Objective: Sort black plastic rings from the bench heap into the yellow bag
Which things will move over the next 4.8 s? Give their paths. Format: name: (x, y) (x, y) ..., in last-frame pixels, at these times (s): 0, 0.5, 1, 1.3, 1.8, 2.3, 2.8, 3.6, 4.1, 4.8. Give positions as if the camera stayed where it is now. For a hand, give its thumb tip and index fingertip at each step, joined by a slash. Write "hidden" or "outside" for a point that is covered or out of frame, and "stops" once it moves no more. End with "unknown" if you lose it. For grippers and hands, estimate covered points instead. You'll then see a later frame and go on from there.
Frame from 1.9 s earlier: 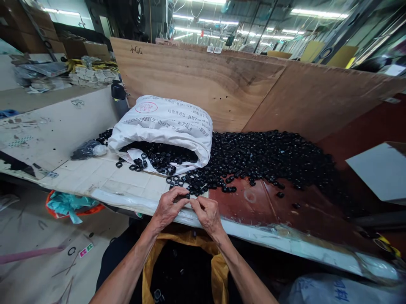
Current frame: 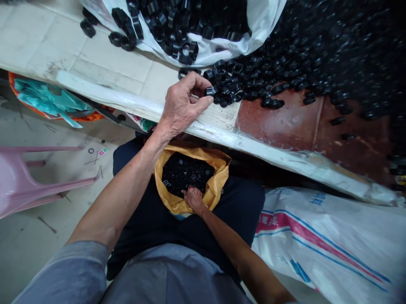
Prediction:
black plastic ring: hidden hidden (228, 112) (215, 88) (214, 92) hidden hidden hidden hidden hidden
right hand: (184, 192)/(188, 193) (188, 188)/(190, 190) (223, 116)/(225, 102) (219, 93)/(215, 78) (215, 96)/(214, 87) (216, 91)/(210, 100) (214, 97)/(208, 98) (208, 97)/(205, 96) (215, 87)/(208, 109) (222, 87)/(213, 111)

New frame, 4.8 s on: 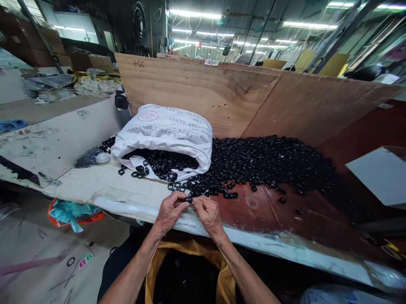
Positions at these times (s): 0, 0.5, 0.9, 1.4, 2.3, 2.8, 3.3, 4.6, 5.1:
black plastic ring: (189, 200) (191, 215) (192, 240) hidden hidden hidden hidden hidden hidden
black plastic ring: hidden hidden hidden (178, 195) (175, 193) (176, 195) (175, 195) (178, 198) (183, 234)
black plastic ring: hidden hidden hidden (194, 198) (183, 195) (182, 196) (183, 196) hidden hidden
left hand: (189, 203)/(189, 200) (190, 219)/(194, 215) (186, 239)/(192, 237) (176, 198)/(180, 192) (174, 197)/(174, 190) (176, 200)/(175, 192) (175, 199)/(172, 192) (178, 203)/(176, 197) unknown
right hand: (195, 199)/(194, 211) (193, 218)/(195, 218) (193, 230)/(199, 239) (199, 201)/(197, 201) (182, 199)/(181, 192) (183, 200)/(182, 195) (184, 199)/(184, 194) (182, 200)/(180, 200) unknown

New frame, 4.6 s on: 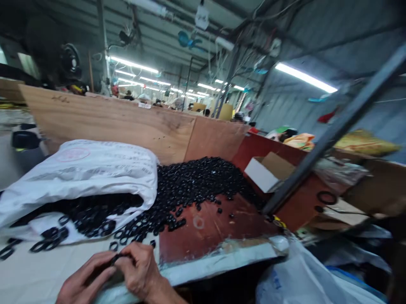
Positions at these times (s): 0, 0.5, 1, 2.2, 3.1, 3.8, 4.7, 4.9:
black plastic ring: (117, 258) outside outside outside outside outside hidden hidden

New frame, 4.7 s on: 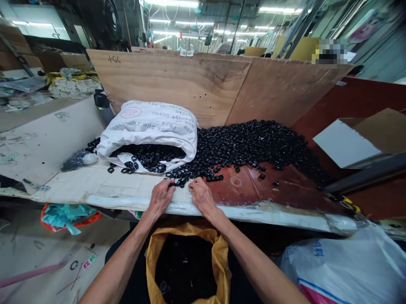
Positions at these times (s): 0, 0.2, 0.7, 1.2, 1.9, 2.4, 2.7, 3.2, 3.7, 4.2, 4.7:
black plastic ring: (174, 184) (173, 185) (175, 187) (175, 188) (176, 190) (176, 189) (176, 188) (177, 197) (182, 212) hidden hidden
black plastic ring: hidden (194, 187) (179, 185) (179, 187) hidden hidden hidden hidden hidden hidden hidden
black plastic ring: hidden hidden hidden hidden hidden hidden hidden hidden hidden (217, 179) (196, 195)
left hand: (173, 187)/(176, 183) (174, 186)/(174, 183) (175, 188)/(174, 185) (177, 193)/(176, 185) (176, 192)/(178, 189) (175, 191)/(175, 187) (175, 191)/(174, 187) (176, 199)/(176, 195) (175, 215)/(183, 210) (178, 186)/(180, 179) (179, 183)/(179, 181)
right hand: (193, 189)/(188, 188) (194, 190)/(191, 185) (179, 188)/(180, 184) (181, 189)/(179, 185) (180, 187)/(178, 194) (179, 189)/(181, 198) (180, 190)/(179, 192) (181, 192)/(179, 194) (181, 206)/(185, 214) (216, 182)/(218, 172) (200, 189)/(199, 186)

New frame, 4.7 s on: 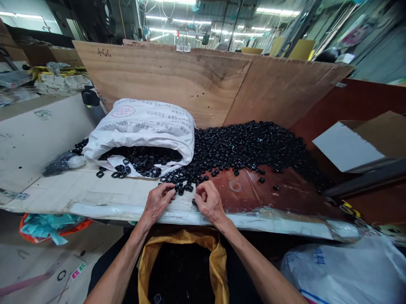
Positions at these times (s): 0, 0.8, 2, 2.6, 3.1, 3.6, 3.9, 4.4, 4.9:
black plastic ring: (176, 188) (175, 190) (178, 192) (178, 191) (175, 193) (173, 222) (172, 244) (180, 250) hidden
black plastic ring: (194, 202) (180, 191) hidden hidden hidden hidden hidden hidden hidden
right hand: (198, 195)/(196, 191) (180, 195)/(178, 189) (180, 192)/(183, 205) (179, 194)/(180, 199) (180, 194)/(178, 195) (178, 212)/(177, 213) (177, 239)/(175, 243) (184, 253)/(183, 256) (188, 209)/(185, 206)

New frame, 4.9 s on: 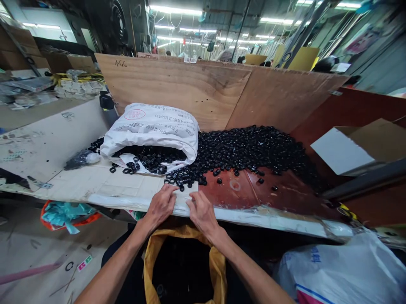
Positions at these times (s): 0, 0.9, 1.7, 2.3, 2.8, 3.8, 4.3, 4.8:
black plastic ring: (174, 186) (181, 187) (180, 189) (183, 188) (183, 189) (182, 188) hidden hidden
left hand: (173, 198)/(180, 192) (181, 191)/(181, 188) (180, 193)/(181, 184) (181, 192)/(182, 185) (181, 192)/(183, 188) (180, 192)/(181, 188) (171, 210)/(174, 205) (170, 187)/(172, 181)
right hand: (191, 202)/(188, 200) (187, 190)/(184, 185) (186, 190)/(185, 188) (185, 192)/(186, 188) (186, 190)/(184, 189) (185, 191)/(183, 190) (186, 205)/(186, 207) (188, 189)/(187, 186)

